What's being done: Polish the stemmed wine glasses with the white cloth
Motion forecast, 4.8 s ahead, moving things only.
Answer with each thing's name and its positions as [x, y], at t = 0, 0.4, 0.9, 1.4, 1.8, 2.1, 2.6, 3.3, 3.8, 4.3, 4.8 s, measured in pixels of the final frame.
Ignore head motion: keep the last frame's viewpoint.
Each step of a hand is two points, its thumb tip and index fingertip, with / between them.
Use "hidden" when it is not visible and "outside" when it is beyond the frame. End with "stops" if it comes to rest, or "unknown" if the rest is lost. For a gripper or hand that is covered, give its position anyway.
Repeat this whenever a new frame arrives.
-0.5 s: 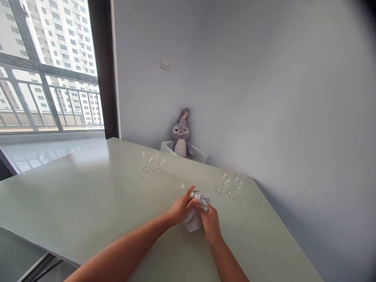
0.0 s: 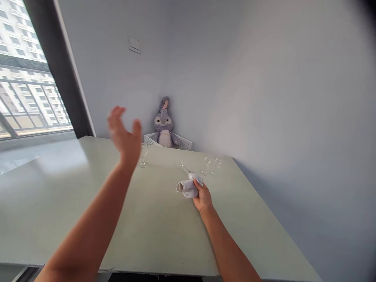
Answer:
white cloth: [189, 186] [184, 196] [186, 218] [190, 235] [191, 235] [189, 232] [192, 203] [179, 178] [178, 190] [185, 181] [154, 201]
clear stemmed wine glass: [191, 175] [182, 187] [171, 210] [175, 230] [183, 211] [175, 232] [173, 204] [174, 179] [174, 180] [169, 176] [163, 172]
left hand: [141, 125]/[130, 111] [176, 187]/[183, 179] [174, 212]/[179, 209] [175, 227]/[167, 239] [177, 220]/[179, 208] [174, 229]/[163, 242] [174, 210]/[172, 217] [173, 185]/[175, 187] [174, 178]/[174, 176] unknown
right hand: [196, 180]/[195, 177] [185, 185]/[183, 183] [183, 227]/[184, 228] [188, 254]/[183, 252] [190, 216]/[186, 217] [187, 246]/[185, 251] [188, 228]/[184, 205] [183, 176]/[176, 178] [179, 182]/[175, 188] [182, 185]/[181, 180] [173, 191]/[175, 180]

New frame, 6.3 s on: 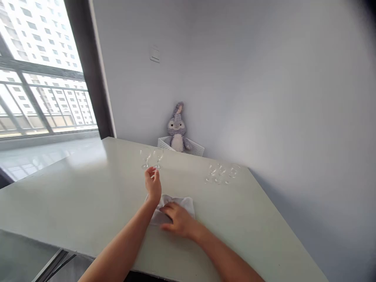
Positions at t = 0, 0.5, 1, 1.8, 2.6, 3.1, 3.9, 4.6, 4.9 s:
white cloth: [172, 209] [186, 204] [205, 195] [195, 194] [192, 194] [198, 198] [193, 202] [189, 202] [189, 203]
clear stemmed wine glass: [158, 159] [157, 160] [178, 173] [191, 180] [183, 186] [185, 188] [183, 190] stops
left hand: [156, 172]/[154, 168] [162, 161]/[153, 157] [180, 179]/[175, 167] [177, 182]/[177, 176] [181, 183]/[183, 191] [186, 195]/[184, 188] [186, 198]/[182, 190] stops
right hand: [162, 225]/[160, 211] [184, 195]/[183, 199] [204, 186]/[204, 186] [198, 185]/[196, 188] [185, 195]/[184, 192] [205, 184]/[190, 189] [197, 191]/[192, 192] [195, 190]/[192, 194] [195, 191]/[190, 195]

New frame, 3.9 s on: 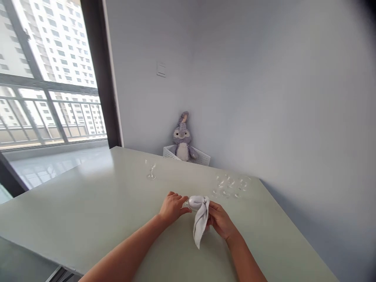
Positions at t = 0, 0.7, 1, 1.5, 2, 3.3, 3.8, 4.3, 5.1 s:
white cloth: [200, 218] [199, 216] [197, 217] [196, 216] [208, 226] [215, 268] outside outside [209, 265]
clear stemmed wine glass: [190, 202] [188, 204] [189, 204] [190, 206] [202, 215] [212, 255] [211, 272] [217, 256] [210, 245]
left hand: [192, 212]/[188, 203] [193, 215]/[187, 203] [191, 213]/[187, 203] [192, 212]/[189, 203] [205, 224]/[200, 213] [205, 257]/[206, 244] [203, 278]/[193, 265] [204, 247]/[217, 242] [202, 247]/[201, 240]
right hand: [204, 205]/[198, 205] [203, 203]/[199, 208] [202, 204]/[197, 208] [196, 210]/[192, 211] [209, 226]/[205, 228] [217, 278]/outside outside [230, 260]/[222, 261] [219, 260]/[212, 264]

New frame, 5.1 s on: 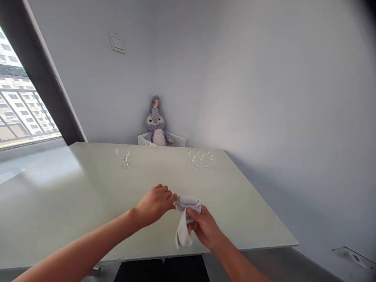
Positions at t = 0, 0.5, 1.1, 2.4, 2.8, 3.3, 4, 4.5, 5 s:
white cloth: [186, 221] [206, 191] [180, 180] [155, 208] [160, 209] [160, 209] [160, 209] [160, 197] [179, 185]
clear stemmed wine glass: [180, 203] [166, 194] [175, 186] [143, 159] [184, 172] [195, 167] [190, 165] stops
clear stemmed wine glass: [124, 157] [124, 157] [124, 157] [124, 157] [124, 157] [124, 157] [124, 157] [123, 161] [143, 157]
left hand: [177, 208]/[176, 204] [165, 200]/[161, 209] [170, 191]/[171, 196] [154, 159]/[143, 153] [180, 179]/[172, 163] [153, 174]/[151, 169] [145, 172]/[142, 169] [129, 165]/[118, 164] [149, 161]/[140, 155]
right hand: [188, 211]/[184, 216] [200, 205]/[196, 195] [191, 172]/[181, 174] [160, 211]/[159, 196] [181, 179]/[179, 180] [193, 171]/[192, 172] [176, 188]/[177, 190] [162, 205]/[157, 206] [190, 172]/[183, 173]

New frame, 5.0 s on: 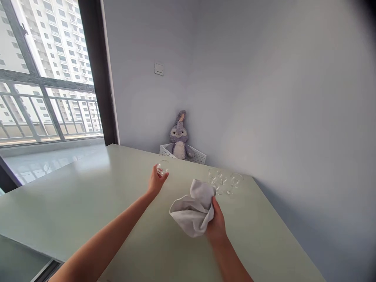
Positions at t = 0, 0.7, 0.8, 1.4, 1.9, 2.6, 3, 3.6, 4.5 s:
white cloth: [194, 208] [197, 205] [201, 207] [208, 200] [194, 209] [197, 217] [198, 214] [200, 217] [202, 212]
clear stemmed wine glass: [163, 168] [177, 188] [179, 192] [182, 193] [185, 201] [191, 200] [193, 199] [188, 211] [195, 205]
left hand: [167, 174]/[160, 165] [184, 196]/[180, 188] [186, 200]/[183, 191] [182, 199]/[179, 189] [184, 207]/[191, 194] [190, 208]/[195, 197] [187, 205]/[197, 200] [186, 211]/[183, 219] [191, 209]/[191, 207]
right hand: [209, 197]/[202, 196] [214, 197]/[206, 196] [217, 196]/[209, 195] [219, 205]/[207, 203] [192, 207]/[188, 209] [201, 200]/[199, 207] [206, 200]/[204, 209] [198, 220]/[196, 222] [203, 205]/[198, 211]

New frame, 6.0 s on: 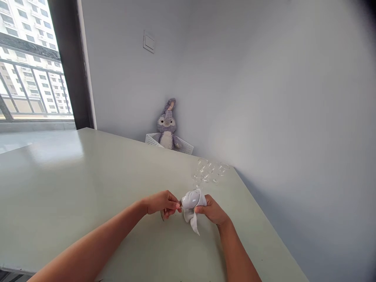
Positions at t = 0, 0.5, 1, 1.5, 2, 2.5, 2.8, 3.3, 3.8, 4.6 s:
white cloth: [193, 207] [184, 202] [200, 184] [188, 191] [189, 190] [176, 209] [180, 202] [184, 195] [180, 195] [162, 207]
clear stemmed wine glass: [183, 203] [178, 195] [169, 183] [179, 198] [183, 186] [178, 186] [173, 186] [161, 180] [160, 176] [217, 191]
left hand: [181, 206]/[177, 214] [177, 199]/[170, 201] [166, 183]/[162, 195] [178, 202]/[173, 206] [178, 193]/[178, 195] [183, 192]/[185, 188] [183, 190]/[181, 187] [171, 181]/[167, 181] [166, 175]/[158, 173] [184, 201]/[183, 185]
right hand: [194, 208]/[190, 209] [182, 203]/[179, 204] [202, 191]/[196, 190] [185, 194]/[181, 190] [192, 189]/[183, 187] [183, 195]/[177, 196] [183, 194]/[178, 195] [179, 203]/[177, 192] [171, 208]/[176, 194] [204, 189]/[201, 188]

